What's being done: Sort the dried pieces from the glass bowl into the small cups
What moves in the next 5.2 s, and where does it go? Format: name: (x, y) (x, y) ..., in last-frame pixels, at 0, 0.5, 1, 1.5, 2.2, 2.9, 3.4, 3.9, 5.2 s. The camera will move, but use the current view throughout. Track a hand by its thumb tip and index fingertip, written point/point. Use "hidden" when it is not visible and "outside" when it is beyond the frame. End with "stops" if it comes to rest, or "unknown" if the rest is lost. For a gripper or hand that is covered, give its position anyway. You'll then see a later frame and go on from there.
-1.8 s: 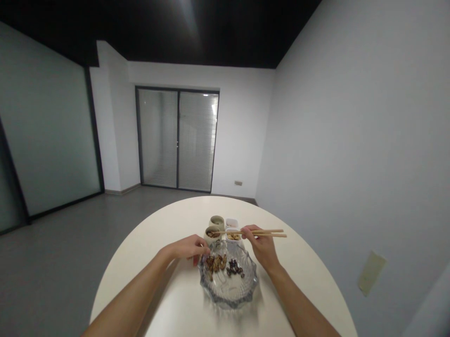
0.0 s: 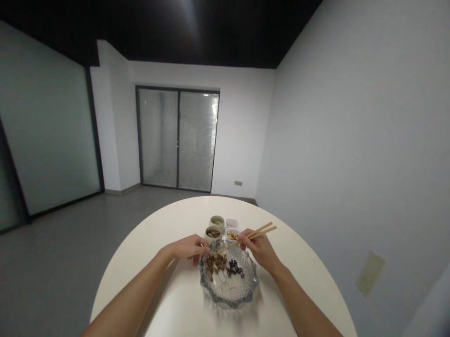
pair of wooden chopsticks: (247, 238) (250, 238) (252, 242) (256, 240) (256, 239) (255, 226) (244, 207) (251, 214) (250, 240)
small dark dried piece: hidden hidden hidden hidden hidden (226, 243) (217, 215) hidden hidden
right hand: (238, 235)/(238, 244) (242, 233)/(243, 245) (246, 233)/(247, 246) (250, 231)/(251, 244) (251, 229)/(251, 242) (252, 216)/(249, 226) (241, 201)/(238, 209) (247, 209)/(244, 219) (241, 238)/(244, 244)

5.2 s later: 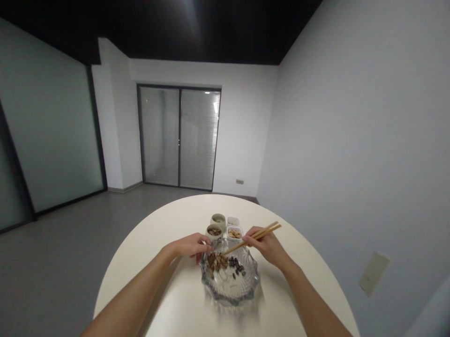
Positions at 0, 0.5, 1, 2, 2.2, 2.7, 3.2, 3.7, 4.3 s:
pair of wooden chopsticks: (252, 239) (252, 239) (253, 237) (241, 247) (245, 241) (241, 245) (242, 244) (240, 244) (245, 242)
right hand: (243, 236)/(246, 242) (243, 236)/(242, 235) (246, 232)/(247, 231) (234, 244)/(235, 246) (237, 237)/(236, 239) (232, 242)/(231, 243) (233, 241)/(233, 239) (233, 240)/(233, 239) (236, 237)/(235, 237)

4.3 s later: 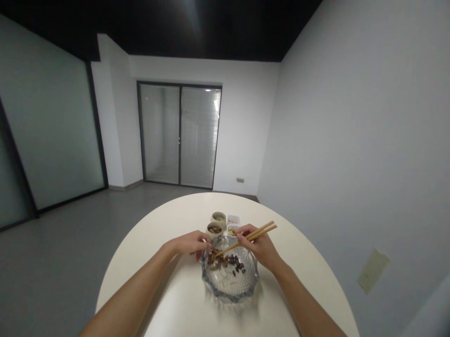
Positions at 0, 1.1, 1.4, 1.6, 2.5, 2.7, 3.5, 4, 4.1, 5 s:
pair of wooden chopsticks: (246, 240) (246, 240) (246, 241) (245, 242) (254, 232) (249, 230) (247, 239) (245, 241) (245, 241) (249, 229)
right hand: (237, 236)/(236, 235) (236, 237)/(235, 237) (237, 237)/(236, 236) (237, 237)/(236, 236) (245, 226)/(244, 227) (241, 225)/(239, 226) (238, 234)/(238, 234) (236, 237)/(235, 238) (235, 238)/(235, 238) (242, 223)/(241, 222)

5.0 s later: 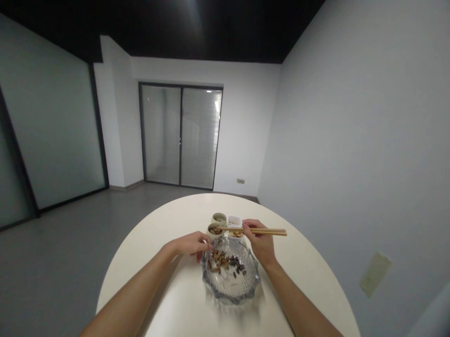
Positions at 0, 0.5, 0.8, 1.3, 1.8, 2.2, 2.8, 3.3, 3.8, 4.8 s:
pair of wooden chopsticks: (250, 230) (240, 230) (251, 230) (247, 240) (252, 241) (256, 235) (253, 238) (253, 236) (252, 237) (249, 227)
right hand: (243, 224)/(242, 224) (232, 226)/(230, 224) (244, 224)/(243, 223) (238, 236)/(237, 238) (245, 234)/(241, 236) (247, 230)/(243, 231) (249, 228)/(244, 228) (246, 230)/(243, 229) (244, 232)/(241, 232) (243, 222)/(240, 221)

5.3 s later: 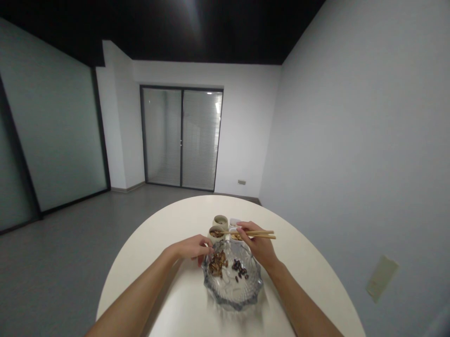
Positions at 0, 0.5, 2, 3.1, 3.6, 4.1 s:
pair of wooden chopsticks: (245, 234) (256, 237) (251, 242) (245, 221) (238, 217) (245, 219)
right hand: (239, 229)/(236, 226) (248, 232)/(246, 232) (242, 240)/(238, 238) (240, 215)/(238, 216) (232, 211)/(231, 212) (240, 211)/(240, 214)

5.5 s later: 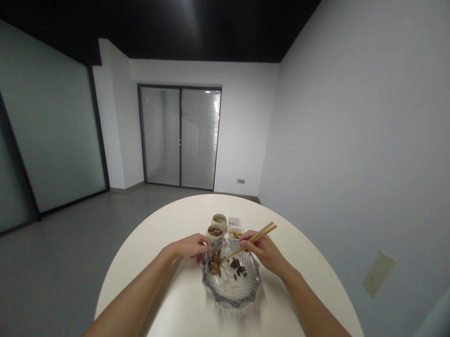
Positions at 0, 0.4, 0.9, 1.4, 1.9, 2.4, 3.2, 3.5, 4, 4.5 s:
pair of wooden chopsticks: (250, 242) (255, 243) (254, 246) (262, 239) (241, 221) (242, 224) (248, 238) (246, 239) (252, 234) (245, 231)
right hand: (241, 241)/(240, 244) (243, 246)/(246, 247) (242, 249)/(243, 249) (246, 239)/(247, 239) (231, 220)/(230, 221) (231, 224)/(232, 225) (237, 237)/(239, 238) (236, 238)/(238, 240) (241, 231)/(243, 233) (235, 226)/(236, 229)

